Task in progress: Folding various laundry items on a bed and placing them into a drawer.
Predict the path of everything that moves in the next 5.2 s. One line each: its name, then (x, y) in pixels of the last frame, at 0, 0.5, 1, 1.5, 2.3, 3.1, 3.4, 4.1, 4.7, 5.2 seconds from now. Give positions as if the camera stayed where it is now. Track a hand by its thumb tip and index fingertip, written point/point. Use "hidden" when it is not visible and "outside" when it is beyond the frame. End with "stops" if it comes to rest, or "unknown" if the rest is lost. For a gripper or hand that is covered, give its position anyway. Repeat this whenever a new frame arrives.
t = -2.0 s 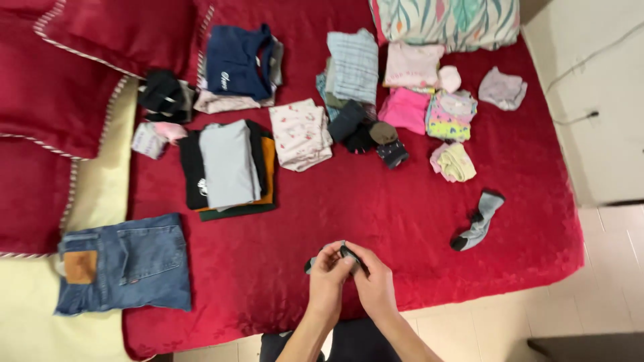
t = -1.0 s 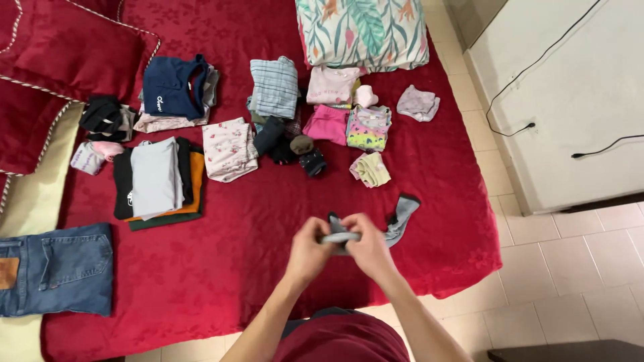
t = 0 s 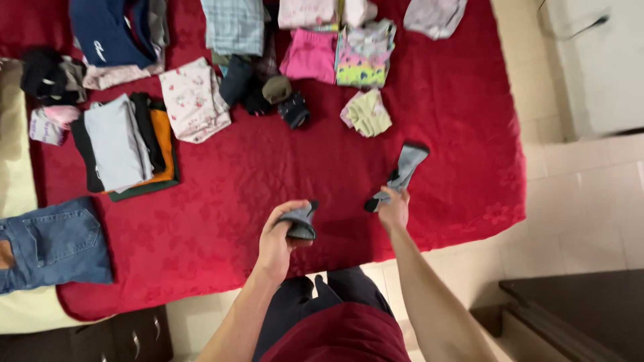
gray sock with black trim: (300, 220) (285, 189) (264, 185) (250, 208) (187, 221) (199, 231) (200, 267) (223, 250) (259, 224) (214, 232)
gray sock with black trim: (399, 178) (351, 178) (285, 213) (280, 220) (279, 238) (201, 280) (212, 265) (226, 254) (262, 228) (213, 240)
left hand: (288, 221)/(300, 204) (292, 200)/(295, 189) (276, 194)/(270, 183) (259, 221)/(260, 194) (178, 229)/(181, 205) (176, 208)/(186, 202) (195, 245)/(207, 219) (232, 275)/(234, 243) (236, 234)/(238, 236) (225, 241)/(225, 231)
right hand: (382, 203)/(383, 187) (367, 184)/(370, 163) (302, 261)/(298, 248) (293, 211)/(289, 202) (278, 210)/(291, 193) (219, 259)/(205, 253) (221, 239)/(219, 226) (223, 239)/(228, 225) (287, 214)/(289, 200) (229, 262)/(234, 244)

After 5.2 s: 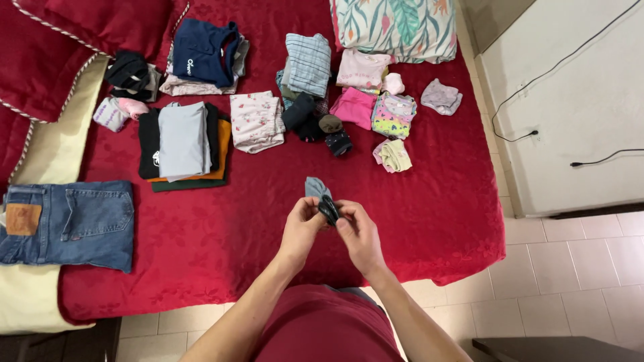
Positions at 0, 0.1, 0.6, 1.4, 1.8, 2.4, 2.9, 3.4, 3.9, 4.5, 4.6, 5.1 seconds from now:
gray sock with black trim: (322, 199) (321, 201) (341, 201) (329, 193) (332, 198) (347, 229) (348, 236) (352, 227) (353, 229) (357, 196) (361, 189) (326, 181)
gray sock with black trim: (325, 203) (325, 205) (344, 204) (331, 195) (334, 199) (347, 229) (348, 236) (352, 227) (353, 229) (357, 196) (361, 189) (326, 181)
left hand: (326, 209)/(325, 203) (326, 212)/(327, 210) (332, 212)/(331, 211) (336, 210)/(327, 199) (333, 205)/(333, 204) (330, 211)/(345, 214) (337, 204)/(342, 216) (333, 214)/(340, 213) (337, 226)/(339, 218) (330, 209)/(327, 194) (338, 208)/(333, 193) (319, 196)/(315, 194)
right hand: (339, 220)/(337, 211) (335, 221)/(338, 208) (354, 202)/(359, 196) (333, 215)/(333, 210) (341, 211)/(343, 205) (372, 211)/(362, 200) (366, 227)/(358, 221) (362, 217)/(357, 207) (362, 217)/(357, 208) (373, 194)/(357, 188) (361, 205)/(348, 188) (342, 182)/(342, 170)

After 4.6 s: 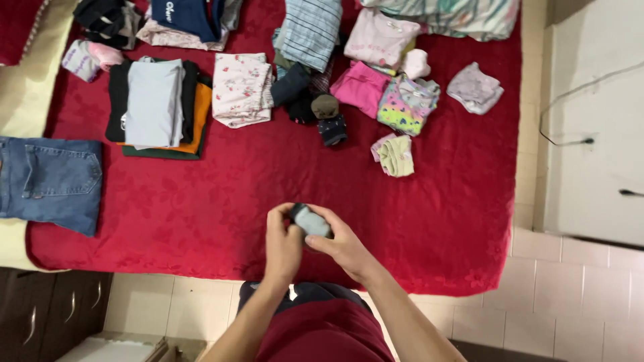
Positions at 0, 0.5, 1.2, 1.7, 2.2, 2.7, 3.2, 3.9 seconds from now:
gray sock with black trim: (312, 221) (296, 183) (295, 130) stops
gray sock with black trim: (312, 221) (296, 183) (295, 130) stops
stack of folded plaid boxer shorts: (309, 35) (309, 35) (309, 35) (309, 35) (309, 35) (302, 28) outside (262, 181)
left hand: (294, 226)/(293, 206) (290, 196)/(287, 191) (298, 166)/(298, 164) (289, 150)/(291, 146) (346, 37)/(337, 2) (294, 32)/(282, 9) (250, 17)/(252, 10) (279, 209)/(263, 183)
right hand: (310, 238)/(305, 209) (312, 189)/(319, 172) (309, 173)/(309, 161) (313, 163)/(316, 153) (338, 66)/(340, 62) (336, 42)/(318, 49) (301, 18)/(302, 20) (275, 190)/(269, 180)

